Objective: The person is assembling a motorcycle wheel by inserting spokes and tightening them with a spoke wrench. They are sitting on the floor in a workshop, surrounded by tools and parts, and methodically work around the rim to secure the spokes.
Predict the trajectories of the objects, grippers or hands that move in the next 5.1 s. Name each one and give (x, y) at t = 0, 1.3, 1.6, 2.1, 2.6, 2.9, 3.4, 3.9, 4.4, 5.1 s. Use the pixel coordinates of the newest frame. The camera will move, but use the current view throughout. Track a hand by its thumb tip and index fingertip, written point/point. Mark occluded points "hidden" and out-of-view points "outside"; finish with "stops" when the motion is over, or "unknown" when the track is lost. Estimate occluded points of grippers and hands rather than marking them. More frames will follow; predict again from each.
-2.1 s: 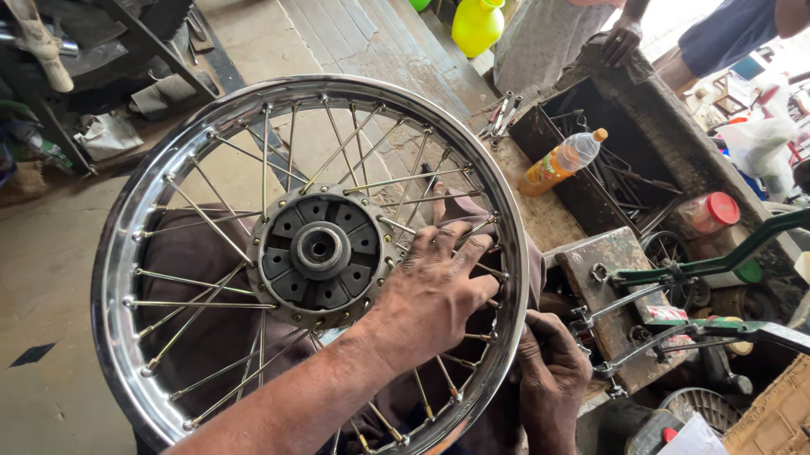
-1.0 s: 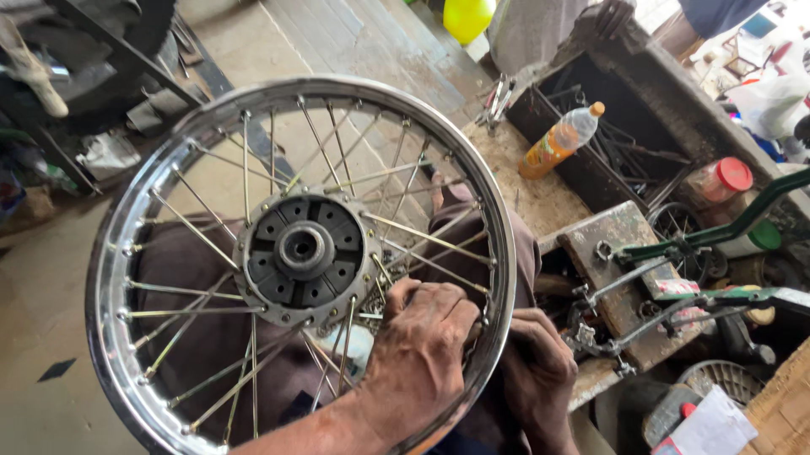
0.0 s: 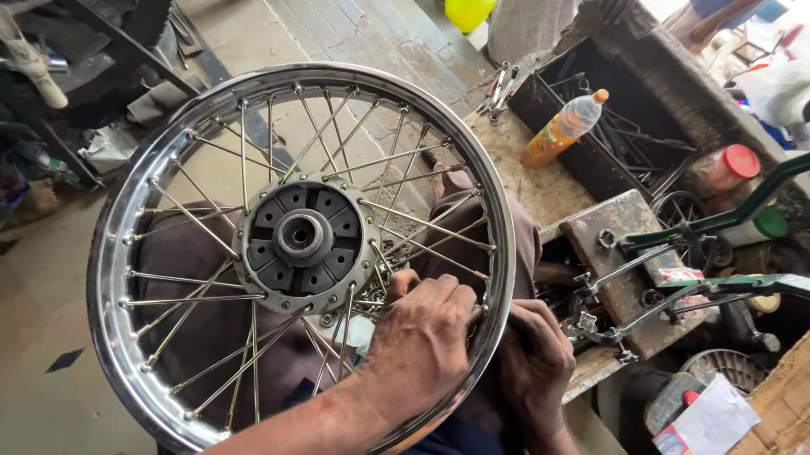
left hand: (471, 322)/(467, 316) (474, 318)/(464, 324) (474, 322)/(465, 320) (457, 324)/(467, 301) (471, 321)/(463, 322) (473, 316)/(465, 313) (465, 326)/(463, 315) (467, 322)/(462, 317) (467, 322)/(465, 299) (457, 345)/(464, 301)
right hand: (499, 319)/(503, 304) (502, 318)/(505, 302) (503, 317)/(506, 304) (496, 322)/(503, 307) (499, 318)/(504, 304) (498, 321)/(502, 306) (496, 320)/(502, 306) (499, 322)/(503, 305) (502, 321)/(506, 305) (489, 349)/(493, 336)

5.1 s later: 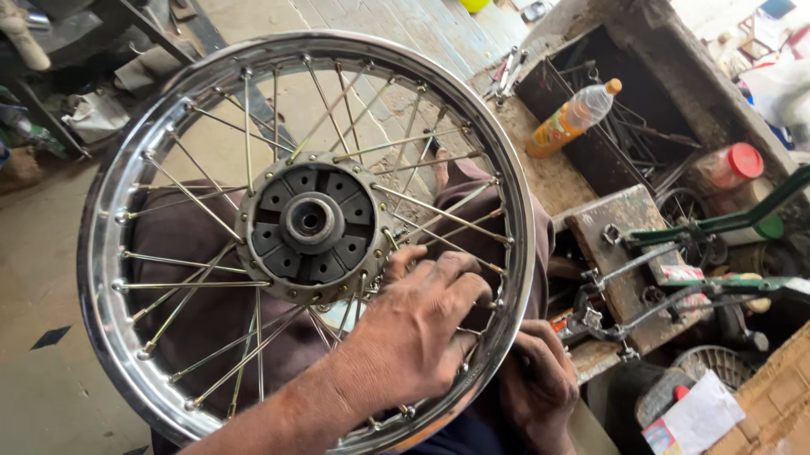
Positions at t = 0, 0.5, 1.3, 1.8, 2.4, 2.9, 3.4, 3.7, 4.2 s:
chrome spoked motorcycle wheel: (311, 225) (311, 225) (334, 233) (334, 225) (342, 220) (347, 220) (366, 238) (349, 240) (329, 243)
left hand: (468, 342)/(477, 297) (444, 355)/(467, 322) (341, 225)/(356, 208) (151, 140)/(154, 149) (164, 172)/(163, 157) (111, 178)/(119, 145) (149, 198)/(156, 168) (145, 195)/(116, 178) (132, 215)/(122, 200)
right hand: (497, 344)/(502, 332) (497, 341)/(504, 324) (497, 339)/(509, 320) (514, 325)/(524, 310) (337, 294)/(318, 223) (149, 189)/(188, 184) (204, 223)/(219, 213) (236, 247)/(221, 220) (524, 361)/(523, 342)

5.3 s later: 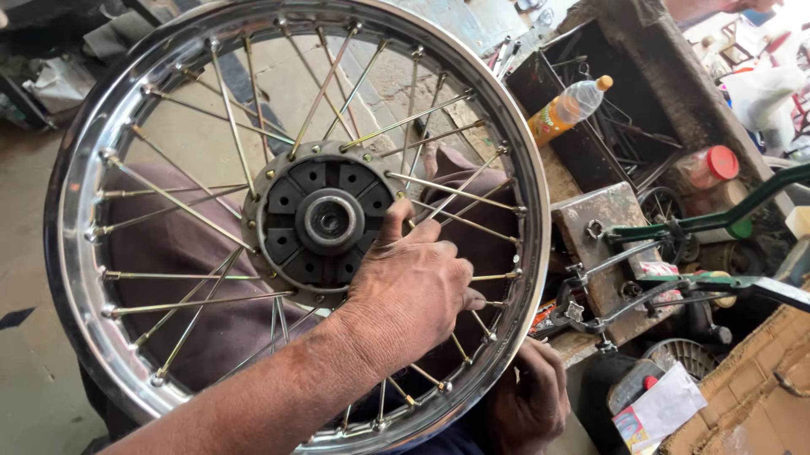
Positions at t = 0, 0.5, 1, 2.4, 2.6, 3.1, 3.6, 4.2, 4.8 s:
left hand: (473, 308)/(444, 294) (475, 308)/(446, 295) (475, 303)/(447, 293) (478, 305)/(448, 295) (480, 305)/(448, 292) (480, 304)/(450, 289) (482, 302)/(451, 289) (482, 298)/(452, 280) (488, 306)/(489, 271)
right hand: (503, 347)/(513, 340) (502, 346)/(513, 339) (501, 346)/(511, 342) (506, 344)/(518, 340) (506, 344)/(514, 340) (500, 346)/(510, 337) (502, 343)/(511, 335) (499, 343)/(512, 335) (507, 311)/(513, 295)

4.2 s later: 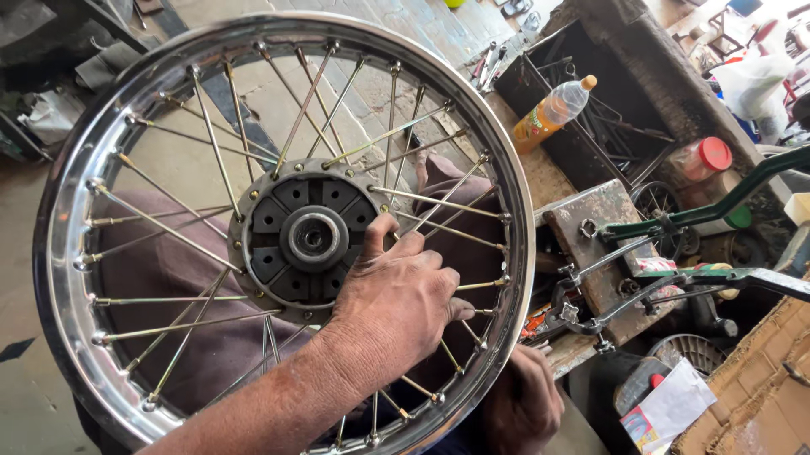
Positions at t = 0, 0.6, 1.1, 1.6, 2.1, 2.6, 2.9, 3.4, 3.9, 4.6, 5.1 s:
left hand: (467, 310)/(438, 293) (475, 317)/(475, 282) (473, 309)/(472, 278) (448, 339)/(473, 276) (438, 288)/(443, 291) (414, 329)/(438, 311) (415, 390)/(424, 381) (428, 416)/(432, 382) (426, 406)/(433, 379) (425, 411)/(432, 382) (422, 412)/(433, 378)
right hand: (491, 354)/(503, 345) (498, 320)/(503, 303) (492, 317)/(499, 307) (502, 326)/(503, 309) (509, 320)/(512, 310) (478, 389)/(488, 377) (478, 384)/(490, 372) (477, 380)/(490, 373) (477, 381)/(490, 371) (474, 386)/(492, 374) (473, 386)/(493, 373)

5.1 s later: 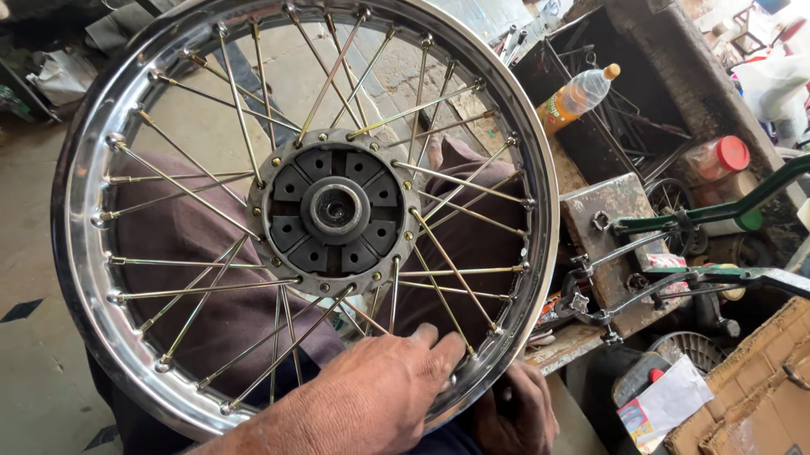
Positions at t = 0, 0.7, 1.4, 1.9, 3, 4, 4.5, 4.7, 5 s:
left hand: (428, 394)/(440, 362) (432, 397)/(442, 362) (427, 397)/(440, 363) (413, 405)/(438, 353) (461, 361)/(462, 338) (444, 341)/(446, 333) (445, 344)/(454, 328) (433, 360)/(448, 343) (442, 363)/(454, 346)

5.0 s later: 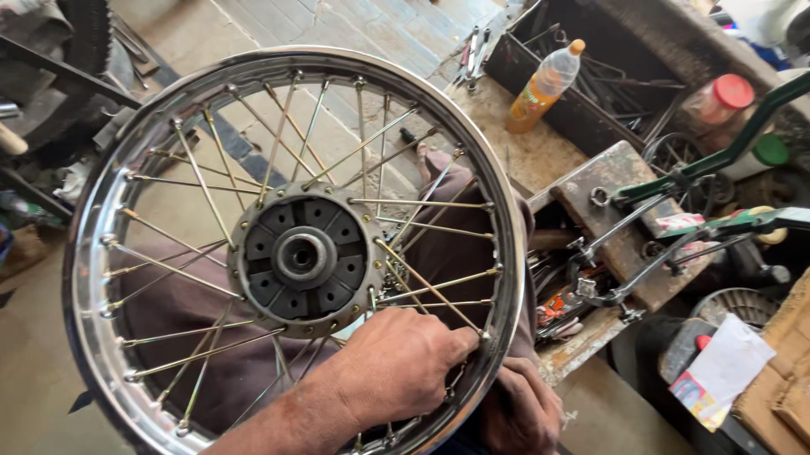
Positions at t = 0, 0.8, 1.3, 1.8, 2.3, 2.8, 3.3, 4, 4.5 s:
chrome spoked motorcycle wheel: (302, 258) (305, 263) (311, 259) (314, 258) (311, 253) (288, 237) (225, 213) (314, 238) (327, 231)
left hand: (448, 377)/(457, 357) (451, 358)/(449, 344) (452, 353)/(460, 341) (471, 350)/(461, 342) (315, 207)/(277, 164) (278, 169)/(230, 149) (236, 131)/(210, 115) (297, 184)/(271, 167) (467, 258)/(478, 252)
right hand: (480, 369)/(492, 357) (473, 370)/(478, 353) (469, 359)/(473, 341) (467, 354)/(470, 334) (467, 346)/(470, 326) (502, 267)/(502, 268) (434, 284)/(426, 280) (527, 195)/(524, 194) (533, 260)/(526, 251)

